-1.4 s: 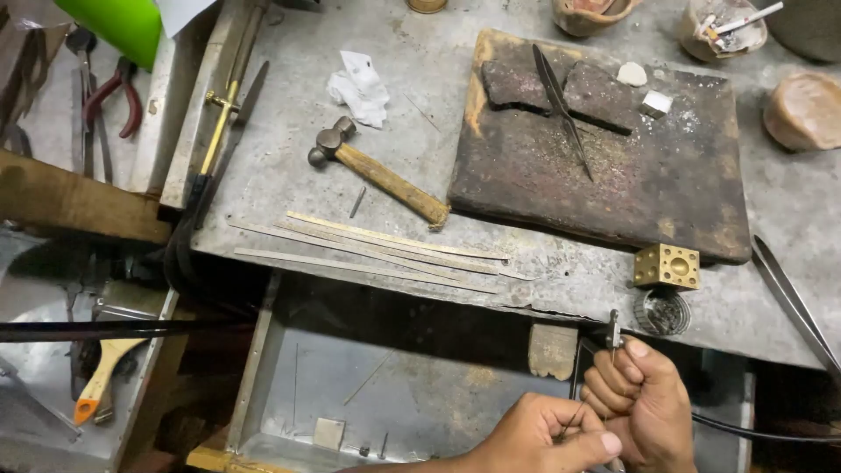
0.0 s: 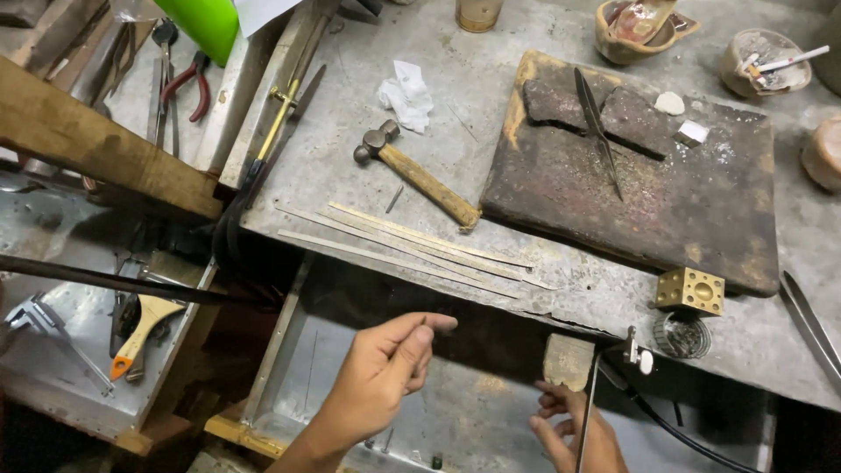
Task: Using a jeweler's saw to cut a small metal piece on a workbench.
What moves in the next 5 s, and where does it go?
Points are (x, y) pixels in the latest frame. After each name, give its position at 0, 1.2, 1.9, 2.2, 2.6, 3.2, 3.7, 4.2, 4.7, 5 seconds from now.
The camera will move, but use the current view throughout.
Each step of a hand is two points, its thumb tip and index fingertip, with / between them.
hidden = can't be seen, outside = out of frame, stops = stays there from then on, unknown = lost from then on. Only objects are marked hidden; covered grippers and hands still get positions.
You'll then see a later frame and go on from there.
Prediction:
left hand: (428, 331)/(457, 327) (478, 422)/(475, 436) (456, 402)/(454, 380) (514, 450)/(508, 471) (602, 441)/(593, 466) (613, 438)/(607, 457) (619, 440)/(606, 462) (624, 460)/(620, 468) (629, 458)/outside (629, 451)/(623, 472)
right hand: (533, 416)/(541, 382) (512, 402)/(518, 411) (553, 406)/(566, 420) (542, 415)/(538, 430) (635, 415)/(624, 412) (628, 404)/(628, 414) (627, 403)/(627, 415) (626, 382)/(618, 401) (621, 380)/(612, 391) (624, 377)/(611, 383)

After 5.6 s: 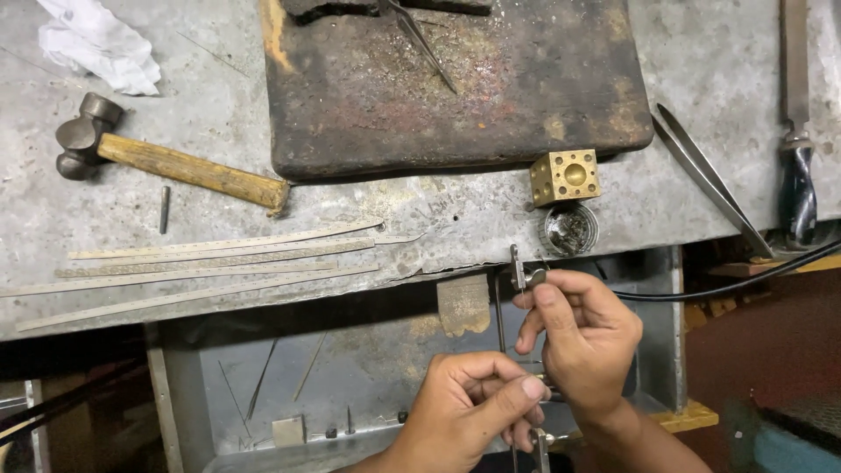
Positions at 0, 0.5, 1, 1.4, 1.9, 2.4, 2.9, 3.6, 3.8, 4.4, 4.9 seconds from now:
jeweler's saw: (506, 348) (505, 348) (507, 355) (506, 357) (507, 360) (503, 363) (503, 363) (504, 366) (502, 361) (499, 359) (512, 357)
left hand: (542, 383)/(539, 407) (539, 384)/(544, 401) (542, 400)/(541, 412) (541, 399)/(540, 418) (520, 388)/(508, 402) (516, 389)/(502, 399) (415, 318)/(439, 335) (353, 292)/(364, 266) (358, 276)/(370, 255) (353, 276)/(363, 260) (355, 277)/(364, 260)
right hand: (543, 289)/(541, 282) (541, 286)/(548, 275) (542, 289)/(541, 269) (539, 284)/(536, 270) (542, 287)/(530, 272) (573, 305)/(557, 298) (525, 394)/(530, 409) (556, 429)/(555, 427) (554, 443)/(557, 431) (546, 421)/(566, 454) (567, 402)/(563, 426)

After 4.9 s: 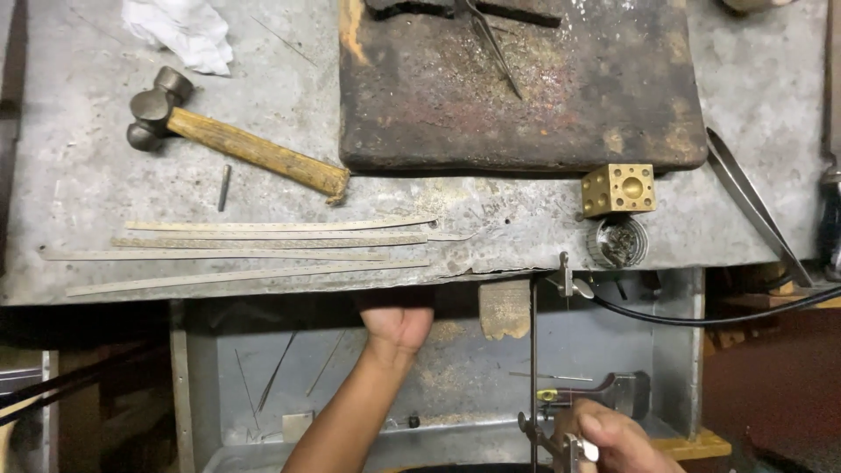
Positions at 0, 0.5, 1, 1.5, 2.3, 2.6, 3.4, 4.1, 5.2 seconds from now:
jeweler's saw: (536, 371) (568, 360) (593, 470) (700, 453) (661, 415) (739, 438) (666, 436) (629, 391) (617, 387)
patterned metal strip: hidden hidden hidden (443, 388) (408, 338) (407, 324) (400, 338) (405, 335) (412, 321)
left hand: (377, 280)/(386, 264) (355, 322)/(349, 320) (347, 336)/(338, 336) (346, 331)/(344, 329) (463, 358)/(508, 358) (476, 349)/(509, 344) (508, 354)/(494, 345) (524, 351)/(500, 344) (510, 350)/(518, 336)
right hand: (592, 420)/(585, 444) (505, 458)/(495, 415) (497, 370)/(506, 396) (553, 378)/(550, 411) (544, 342)/(535, 366) (561, 340)/(551, 335) (524, 334)/(533, 351) (506, 324)/(510, 316) (501, 328)/(518, 346)

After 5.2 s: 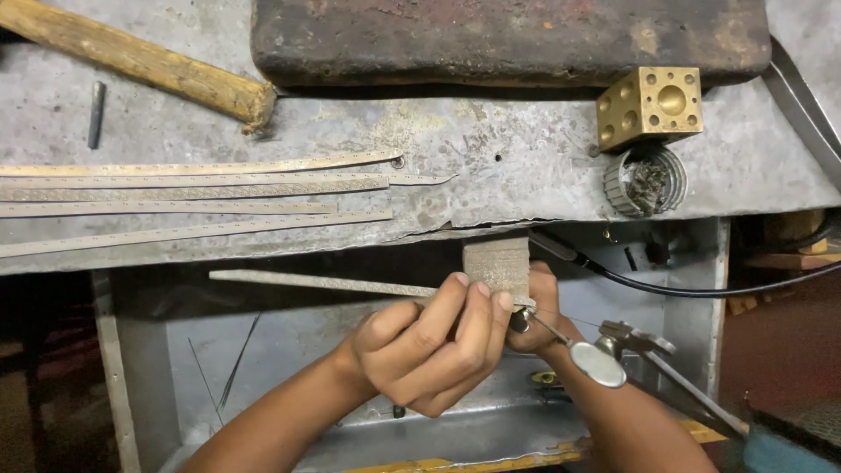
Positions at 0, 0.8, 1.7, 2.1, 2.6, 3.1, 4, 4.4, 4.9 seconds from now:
jeweler's saw: (631, 361) (639, 351) (640, 350) (640, 356) (638, 351) (637, 351) (614, 346) (597, 332) (621, 349)
patterned metal strip: (371, 286) (439, 278) (437, 276) (436, 273) (436, 273) (435, 273) (437, 268) stops
left hand: (496, 317)/(506, 299) (496, 298)/(504, 294) (495, 297)/(502, 294) (493, 293)/(501, 291) (495, 296)/(500, 293) (494, 294)/(500, 293) (493, 283)/(502, 286) stops
right hand: (489, 295)/(511, 316) (490, 300)/(503, 309) (485, 294)/(493, 297) (486, 279)/(491, 280) (499, 270)/(502, 270) (512, 266)/(509, 265) (529, 254)/(491, 259) (530, 257)/(493, 261) (534, 248)/(506, 249)

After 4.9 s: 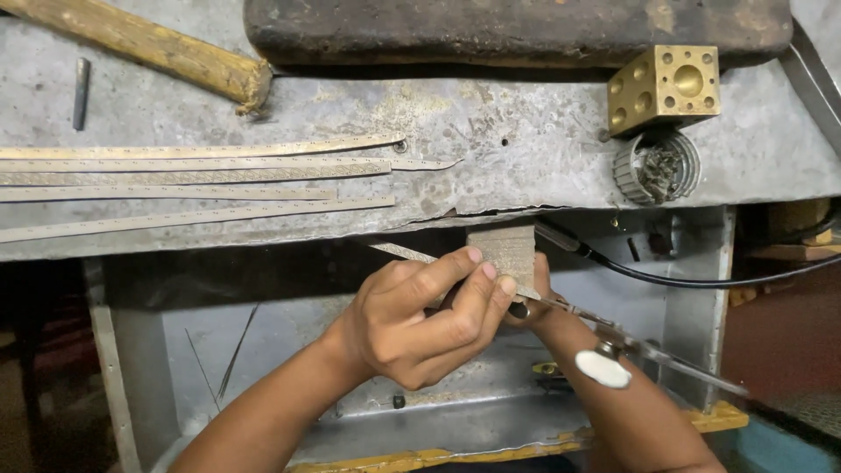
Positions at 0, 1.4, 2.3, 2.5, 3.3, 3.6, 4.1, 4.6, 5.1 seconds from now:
jeweler's saw: (624, 344) (638, 345) (606, 314) (640, 337) (607, 315) (618, 321) (631, 326) (649, 327) (652, 304)
right hand: (537, 242)/(508, 243) (520, 255)/(500, 251) (509, 275)/(497, 270) (505, 279)/(495, 272) (489, 283)/(485, 277) (484, 286)/(482, 280) (477, 286)/(478, 281) (472, 285)/(476, 283) (468, 285)/(475, 284)

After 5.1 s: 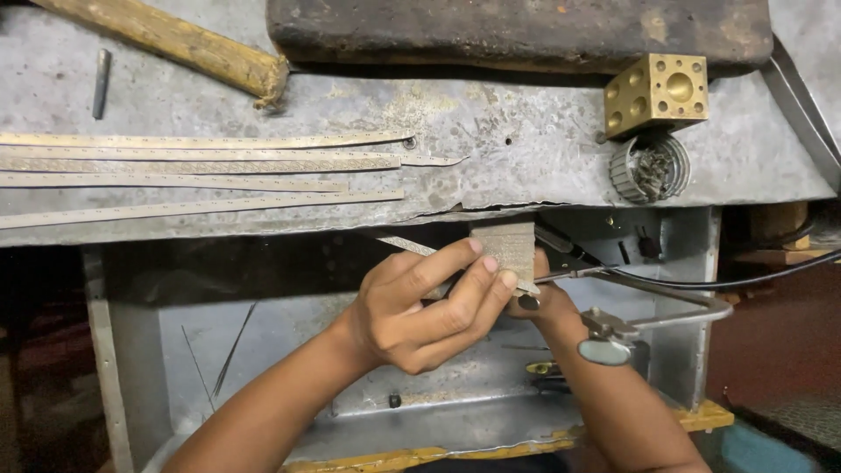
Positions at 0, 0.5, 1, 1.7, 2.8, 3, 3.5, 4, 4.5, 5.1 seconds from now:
jeweler's saw: (644, 305) (652, 297) (614, 300) (637, 323) (604, 275) (601, 270) (598, 271) (586, 263) (581, 269) (581, 272)
patterned metal strip: (444, 256) (445, 254) (463, 263) (483, 276) (487, 270) (485, 270) (483, 271) (479, 269) stops
left hand: (500, 276)/(511, 278) (505, 277)/(510, 274) (508, 274)/(516, 278) (529, 289)/(528, 293) (519, 282)/(532, 285) (520, 282)/(531, 285) (520, 282)/(530, 286) (516, 280)/(526, 285) stops
right hand: (465, 285)/(472, 285) (463, 286)/(471, 289) (473, 278)/(486, 287) (524, 235)/(516, 270) (501, 260)/(492, 269) (495, 256)/(494, 275) (494, 257)/(492, 273) (490, 255)/(494, 273) (489, 242)/(495, 258) (489, 250)/(499, 264)

